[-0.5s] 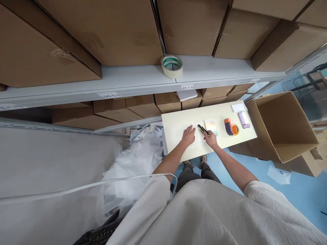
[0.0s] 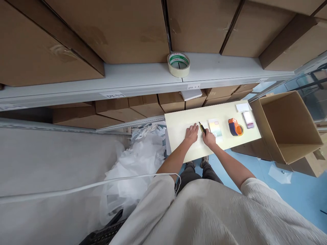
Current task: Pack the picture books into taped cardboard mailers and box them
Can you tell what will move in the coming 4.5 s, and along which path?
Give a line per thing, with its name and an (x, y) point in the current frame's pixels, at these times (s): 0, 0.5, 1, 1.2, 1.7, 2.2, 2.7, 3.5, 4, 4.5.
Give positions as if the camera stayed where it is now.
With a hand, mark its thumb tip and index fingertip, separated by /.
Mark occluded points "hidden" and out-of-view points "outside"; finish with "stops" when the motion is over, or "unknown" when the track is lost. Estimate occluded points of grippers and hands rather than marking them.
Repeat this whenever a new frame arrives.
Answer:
black and yellow utility knife: (203, 129) (202, 129) (203, 134) (204, 137) (205, 142) (207, 148) (210, 154) (221, 129) (238, 95) (233, 69)
left hand: (196, 135)/(199, 125) (196, 135)/(199, 124) (197, 135)/(198, 124) (196, 136)/(198, 128) (199, 141)/(198, 133) (199, 145)/(198, 136) (197, 150)/(197, 140) (191, 143)/(194, 141) (192, 141)/(193, 139) (196, 143)/(195, 139)
right hand: (204, 133)/(205, 132) (203, 134)/(204, 133) (204, 139)/(205, 138) (205, 142)/(206, 141) (207, 148)/(208, 147) (209, 154)/(210, 153) (212, 161)/(212, 159) (222, 134)/(221, 134) (247, 101)/(242, 93) (245, 71)/(240, 67)

